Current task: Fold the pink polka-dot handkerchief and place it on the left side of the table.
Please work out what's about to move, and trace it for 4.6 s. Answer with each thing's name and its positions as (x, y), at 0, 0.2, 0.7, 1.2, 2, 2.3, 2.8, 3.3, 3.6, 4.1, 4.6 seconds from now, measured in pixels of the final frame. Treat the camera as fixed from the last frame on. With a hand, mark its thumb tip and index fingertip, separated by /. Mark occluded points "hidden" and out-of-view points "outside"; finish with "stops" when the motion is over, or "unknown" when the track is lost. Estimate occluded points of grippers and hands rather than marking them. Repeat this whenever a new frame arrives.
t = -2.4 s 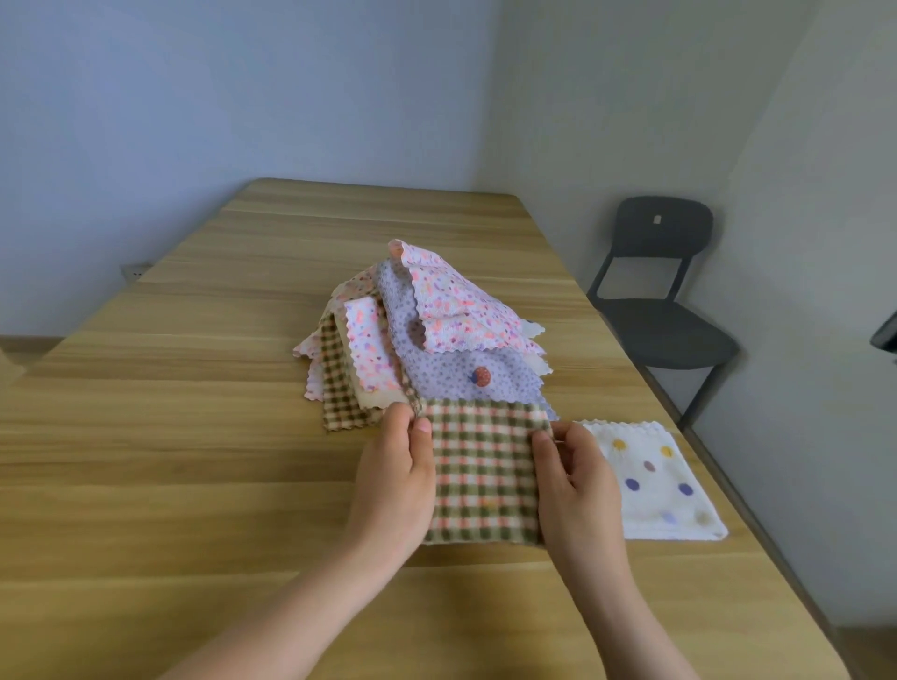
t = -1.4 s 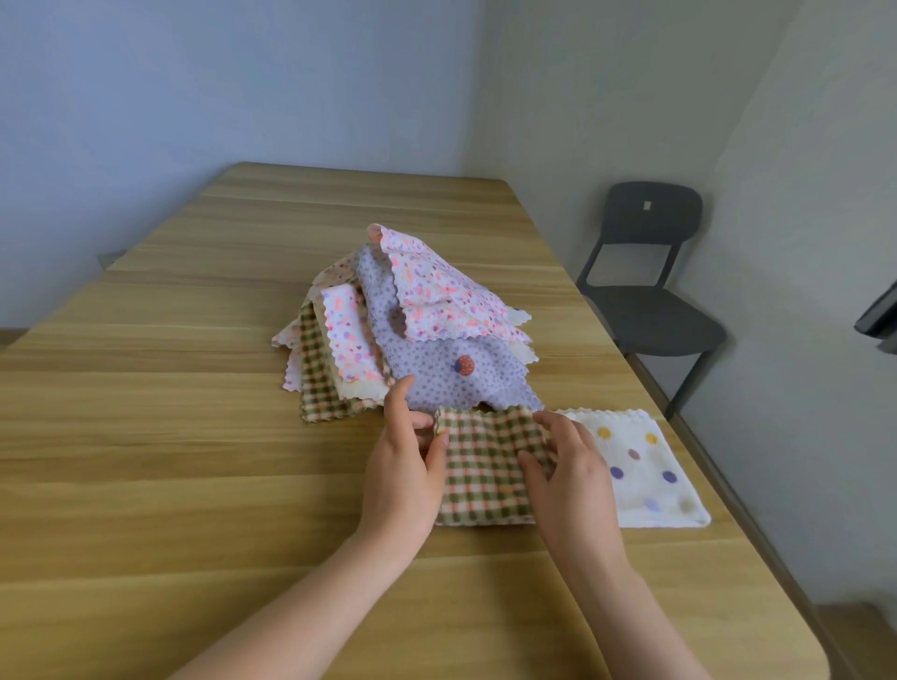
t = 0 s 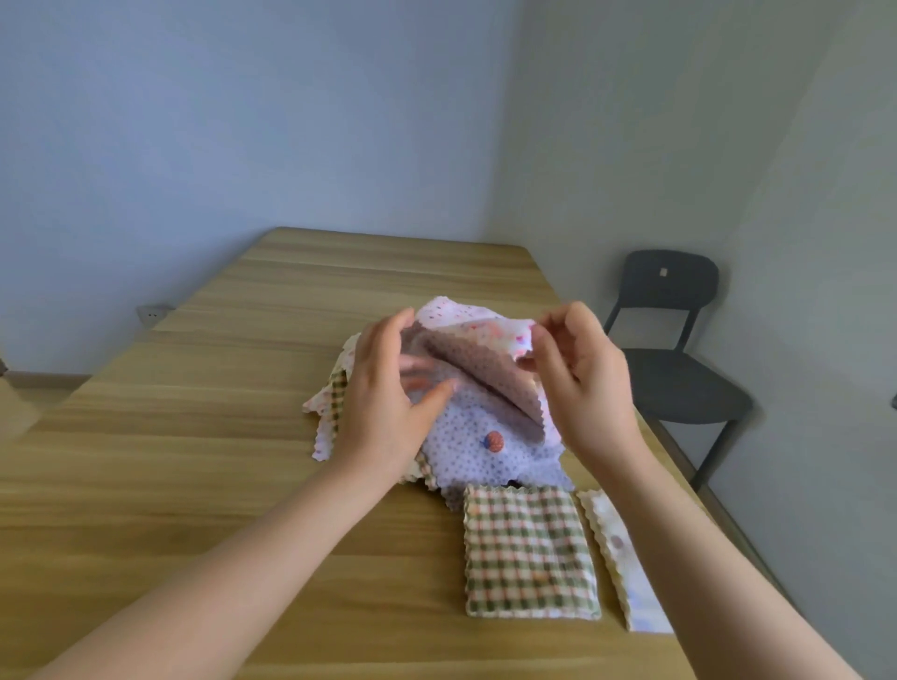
pink polka-dot handkerchief: (488, 353) (520, 371) (565, 427) (561, 585) (493, 613) (487, 620) (489, 612) (488, 647) (479, 648) (471, 623) (396, 495)
left hand: (455, 381)/(417, 312) (479, 374)/(461, 318) (499, 365)/(488, 392) (458, 468)/(426, 464) (438, 457)/(437, 447) (449, 466)/(450, 460) (434, 464)/(430, 444) (454, 476)/(461, 461) (456, 473)/(465, 460) (454, 452)/(454, 443) (386, 365)/(392, 362)
right hand: (534, 327)/(536, 342) (560, 304)/(556, 322) (667, 276)/(697, 377) (664, 367)/(725, 439) (532, 508)/(508, 492) (492, 489)/(496, 486) (530, 485)/(508, 472) (471, 468)/(481, 473) (462, 467)/(479, 476) (492, 457)/(514, 473) (525, 465)/(551, 478)

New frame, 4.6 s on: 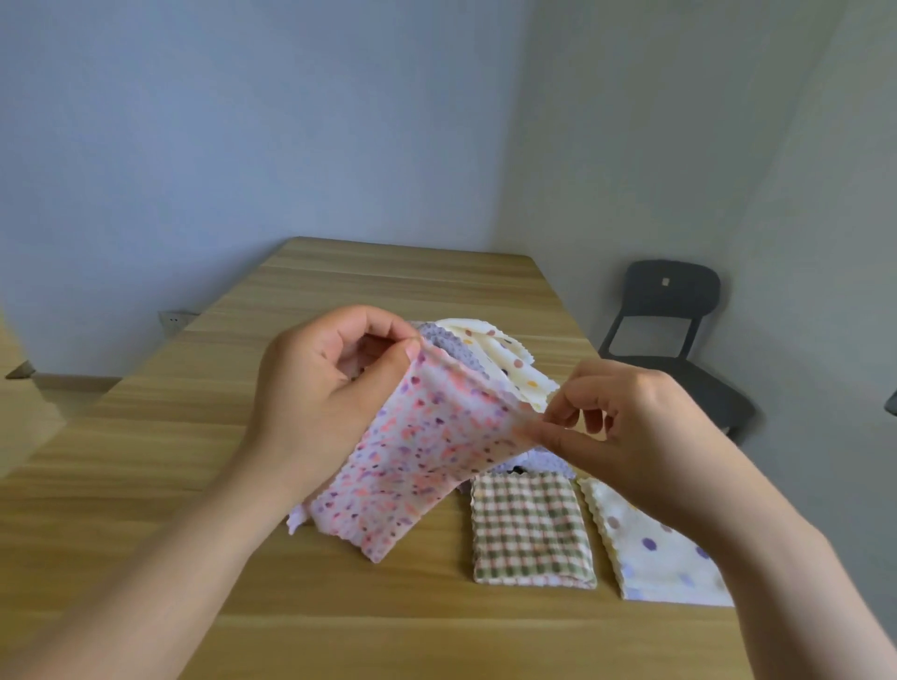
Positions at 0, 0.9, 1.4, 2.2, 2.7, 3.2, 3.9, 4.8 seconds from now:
pink polka-dot handkerchief: (421, 449) (459, 449) (455, 478) (534, 448) (532, 444) (519, 453) (486, 490) (480, 507)
left hand: (412, 346)/(417, 344) (421, 324)/(417, 316) (491, 347)/(448, 344) (478, 499)/(465, 488) (428, 474)/(390, 513) (392, 462)/(402, 476) (364, 436)/(367, 454) (388, 475)/(388, 471)
right hand: (526, 430)/(548, 442) (565, 378)/(572, 355) (488, 355)/(489, 357) (527, 325)/(527, 334) (583, 322)/(581, 332) (622, 356)/(617, 363) (592, 419)/(587, 432) (585, 445)/(577, 456)

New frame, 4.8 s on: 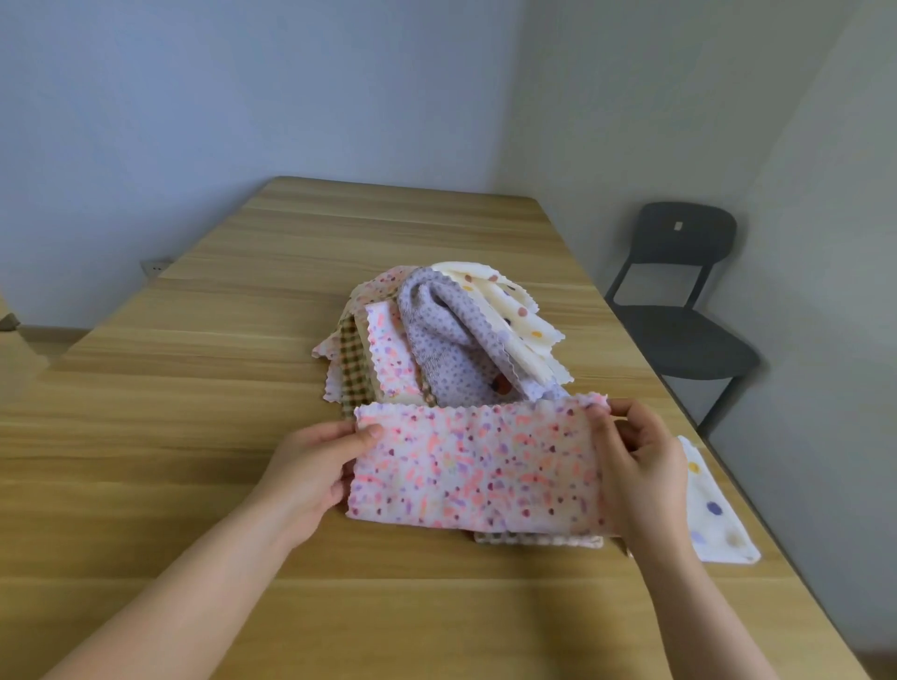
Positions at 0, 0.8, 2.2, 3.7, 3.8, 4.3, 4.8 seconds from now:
pink polka-dot handkerchief: (481, 467) (490, 438) (440, 443) (394, 462) (384, 476) (386, 481) (387, 489)
left hand: (382, 434)/(382, 429) (364, 382)/(370, 369) (418, 364)/(433, 401) (345, 425)/(353, 430) (337, 440)/(334, 413) (369, 458)/(375, 436) (375, 494)/(379, 434)
right hand: (597, 402)/(588, 413) (620, 379)/(609, 393) (468, 408)/(430, 396) (457, 403)/(454, 400) (441, 421)/(441, 409) (416, 457)/(423, 430) (423, 480)/(416, 464)

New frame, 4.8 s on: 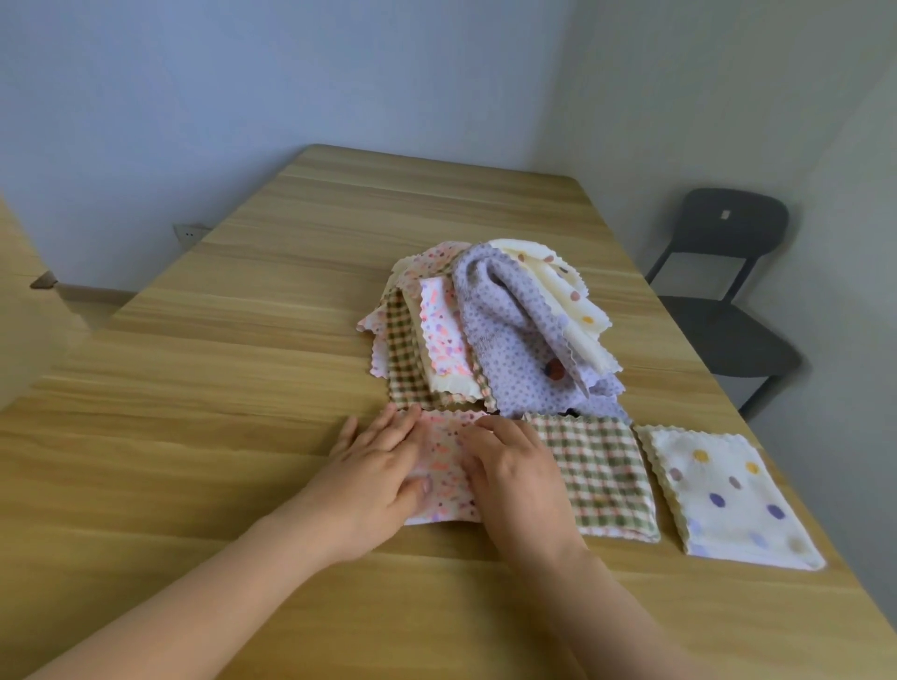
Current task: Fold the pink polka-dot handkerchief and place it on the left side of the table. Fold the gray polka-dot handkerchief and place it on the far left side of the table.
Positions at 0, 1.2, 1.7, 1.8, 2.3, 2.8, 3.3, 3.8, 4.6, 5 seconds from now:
gray polka-dot handkerchief: (519, 334) (556, 344) (573, 363) (554, 369) (536, 400) (551, 370) (621, 358) (653, 454) (612, 491) (608, 496)
left hand: (432, 471)/(429, 411) (523, 300)/(513, 296) (485, 283)/(489, 301) (476, 270)/(472, 288) (507, 284)/(525, 264) (491, 238)/(505, 207) (463, 264)/(469, 240) (558, 363)/(533, 307) (541, 348)/(572, 360) (562, 358)/(555, 417)
right hand: (473, 460)/(466, 443) (594, 307)/(596, 315) (591, 336)/(582, 317) (600, 344)/(585, 326) (568, 344)/(568, 303) (664, 196)/(663, 225) (780, 227)/(761, 282) (737, 312)/(760, 369) (572, 368)/(594, 345) (579, 345)/(595, 360)

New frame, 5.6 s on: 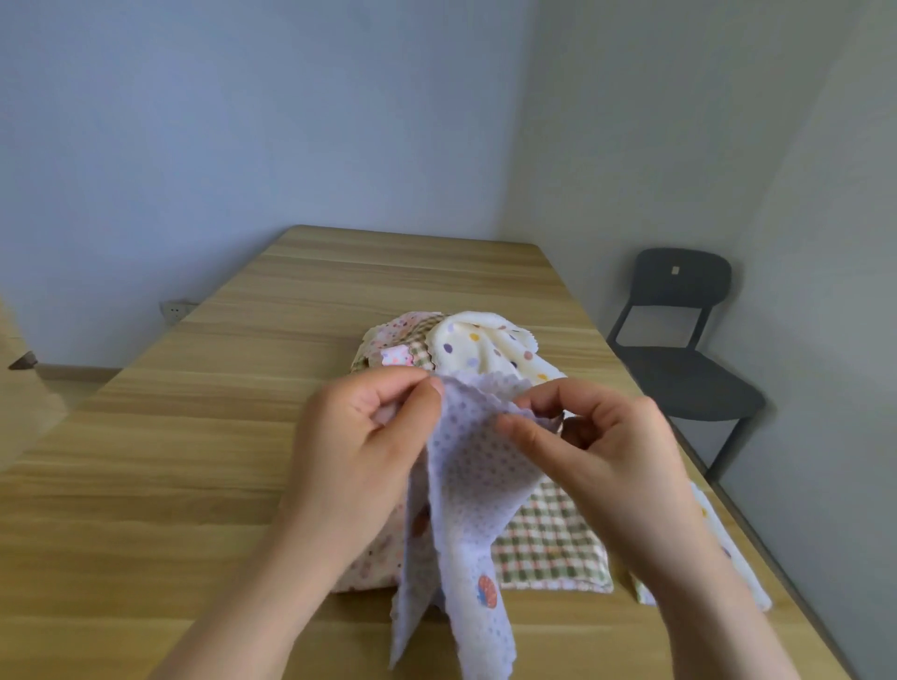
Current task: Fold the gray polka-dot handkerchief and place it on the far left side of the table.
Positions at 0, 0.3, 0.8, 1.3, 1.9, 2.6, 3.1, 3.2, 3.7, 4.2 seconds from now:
gray polka-dot handkerchief: (465, 505) (469, 479) (470, 477) (494, 497) (534, 464) (544, 451) (530, 462) (523, 465) (512, 478) (491, 473)
left hand: (447, 385)/(440, 420) (409, 332)/(409, 369) (428, 333)/(443, 368) (503, 366)/(488, 358) (497, 473)/(485, 471) (450, 502)/(439, 519) (410, 470)/(423, 486) (390, 446)/(410, 456) (381, 460)/(397, 454) (352, 395)/(352, 418)
right hand: (500, 421)/(518, 434) (539, 381)/(548, 374) (556, 372)/(555, 362) (525, 357)/(520, 364) (565, 296)/(565, 313) (654, 307)/(647, 315) (676, 321)/(668, 331) (680, 336)/(671, 344) (673, 386)/(660, 390) (641, 406)/(633, 419)

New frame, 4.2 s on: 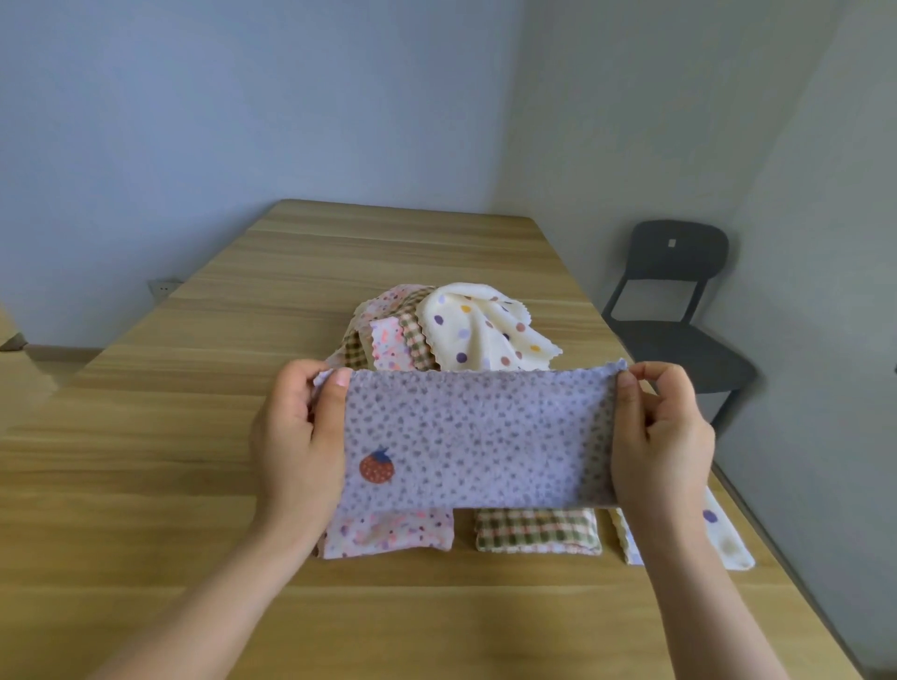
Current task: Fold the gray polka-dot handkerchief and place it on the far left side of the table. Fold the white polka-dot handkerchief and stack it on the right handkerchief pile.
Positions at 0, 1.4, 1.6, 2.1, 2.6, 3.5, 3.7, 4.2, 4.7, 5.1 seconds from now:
gray polka-dot handkerchief: (479, 439) (449, 474) (435, 447) (345, 476) (236, 495) (220, 476) stops
white polka-dot handkerchief: (484, 331) (484, 331) (484, 331) (484, 331) (484, 331) (446, 321) (452, 308) (563, 334) (599, 439) (553, 473)
left hand: (339, 365)/(339, 388) (425, 401)/(406, 451) (384, 381)/(419, 395) (311, 420)/(301, 462) (216, 441)/(186, 472) (415, 405)/(420, 376) (452, 384)/(440, 313) (450, 314)/(460, 319) (427, 270)/(427, 291) (423, 317)/(428, 320)
right hand: (631, 373)/(623, 385) (490, 418)/(458, 402) (490, 403)/(485, 413) (407, 410)/(414, 436) (344, 450)/(358, 441) (492, 391)/(488, 385) (498, 361)/(488, 364) (620, 282)/(606, 287) (723, 229)/(700, 254) (673, 324)/(657, 328)

